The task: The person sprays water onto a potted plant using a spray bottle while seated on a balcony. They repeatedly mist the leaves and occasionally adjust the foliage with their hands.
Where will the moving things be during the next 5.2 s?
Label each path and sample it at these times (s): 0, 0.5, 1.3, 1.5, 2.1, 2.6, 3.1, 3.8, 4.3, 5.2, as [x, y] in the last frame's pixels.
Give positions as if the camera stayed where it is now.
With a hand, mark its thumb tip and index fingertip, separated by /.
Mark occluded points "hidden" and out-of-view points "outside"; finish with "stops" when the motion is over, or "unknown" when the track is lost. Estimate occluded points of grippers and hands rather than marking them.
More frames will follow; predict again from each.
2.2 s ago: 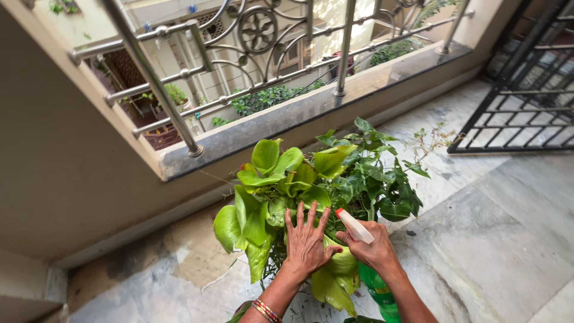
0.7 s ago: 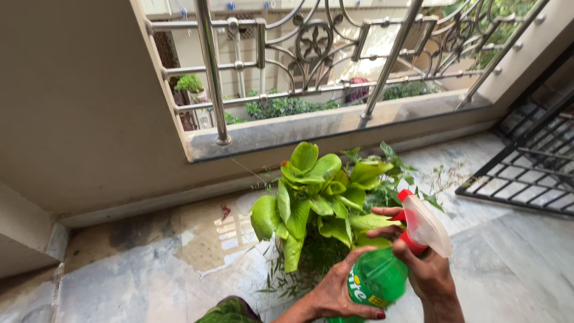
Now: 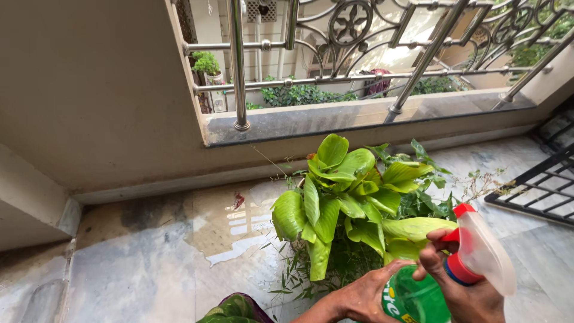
green spray bottle with white and red trigger head: [435, 283] [388, 282] [347, 290] [340, 296] [377, 283] [373, 285] [363, 285] [382, 280] [386, 287] [390, 277]
left hand: outside/[413, 270] [331, 210]/[324, 192] [295, 219]/[293, 177] [299, 219]/[294, 174] [323, 211]/[328, 178] [331, 223]/[332, 207] [331, 225]/[330, 218] [337, 221]/[339, 192] [345, 236]/[352, 218] [345, 236]/[349, 211]
right hand: [422, 249]/[433, 234] [374, 259]/[379, 241] [318, 282]/[330, 274] [312, 294]/[320, 275] [347, 264]/[355, 254] [342, 260]/[354, 254] [331, 264]/[346, 257] [350, 252]/[363, 251] [353, 259]/[367, 257] [358, 250]/[371, 244]

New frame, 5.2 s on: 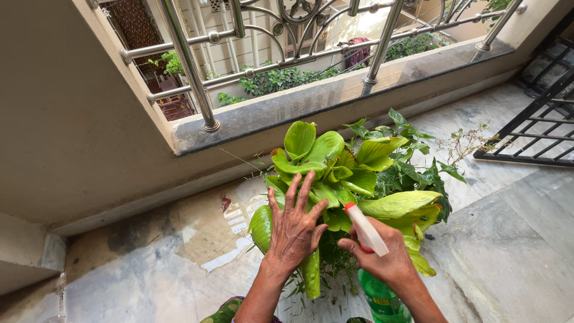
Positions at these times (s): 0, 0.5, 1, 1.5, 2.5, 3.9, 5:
green spray bottle with white and red trigger head: [376, 267] [367, 281] [359, 272] [365, 263] [378, 262] [365, 266] [393, 268]
left hand: [324, 231]/[324, 204] [326, 226]/[315, 170] [327, 238]/[319, 195] [328, 239]/[321, 201] [309, 153]/[308, 134] [328, 188]/[314, 164] [346, 206]/[342, 177]
right hand: [339, 245]/[353, 235] [331, 263]/[348, 254] [326, 253]/[340, 244] [334, 241]/[346, 236] [343, 242]/[356, 229] [328, 241]/[342, 234] [356, 237]/[373, 234]

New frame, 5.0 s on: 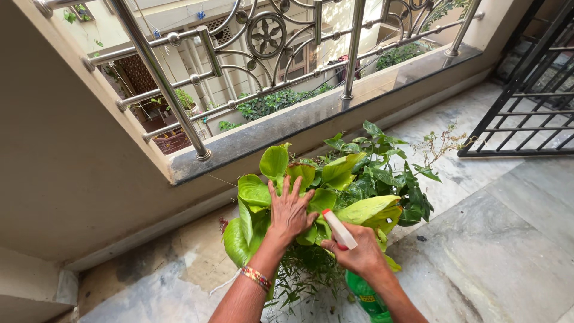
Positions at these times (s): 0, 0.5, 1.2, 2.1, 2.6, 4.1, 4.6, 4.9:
green spray bottle with white and red trigger head: [358, 269] [331, 276] [344, 268] [362, 270] [352, 272] [330, 274] [333, 269] [326, 269]
left hand: [317, 216]/[312, 190] [299, 230]/[300, 211] [311, 229]/[306, 208] [312, 223]/[315, 205] [314, 227]/[308, 191] [270, 201]/[270, 186] [272, 218]/[265, 189] [259, 217]/[254, 196]
right hand: [323, 243]/[338, 239] [296, 261]/[309, 250] [311, 248]/[321, 244] [331, 252]/[344, 253] [322, 257]/[333, 253] [300, 258]/[309, 252] [303, 251]/[314, 251] [298, 253]/[308, 251]

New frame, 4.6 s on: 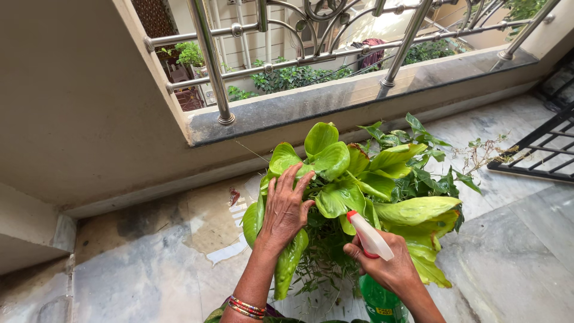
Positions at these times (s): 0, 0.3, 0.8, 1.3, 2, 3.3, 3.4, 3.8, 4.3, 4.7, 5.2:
green spray bottle with white and red trigger head: [378, 273] [370, 272] [364, 265] [376, 260] [376, 261] [362, 248] [361, 249] [357, 250] [357, 251] [362, 257] [362, 277]
left hand: [311, 205]/[310, 172] [294, 200]/[292, 177] [308, 211]/[307, 198] [314, 192]/[310, 170] [333, 167]/[331, 159] [339, 186]/[328, 156] [338, 190]/[328, 159] [338, 195]/[333, 164] [337, 196]/[332, 163] [335, 184]/[324, 163] [301, 214]/[293, 183]
right hand: [345, 248]/[355, 249] [339, 248]/[349, 247] [336, 241]/[345, 239] [350, 236]/[357, 236] [344, 238]/[356, 227] [331, 223]/[343, 225] [330, 223]/[341, 227] [326, 224]/[338, 226] [325, 224]/[338, 227] [329, 233]/[342, 231] [328, 252]/[341, 244]

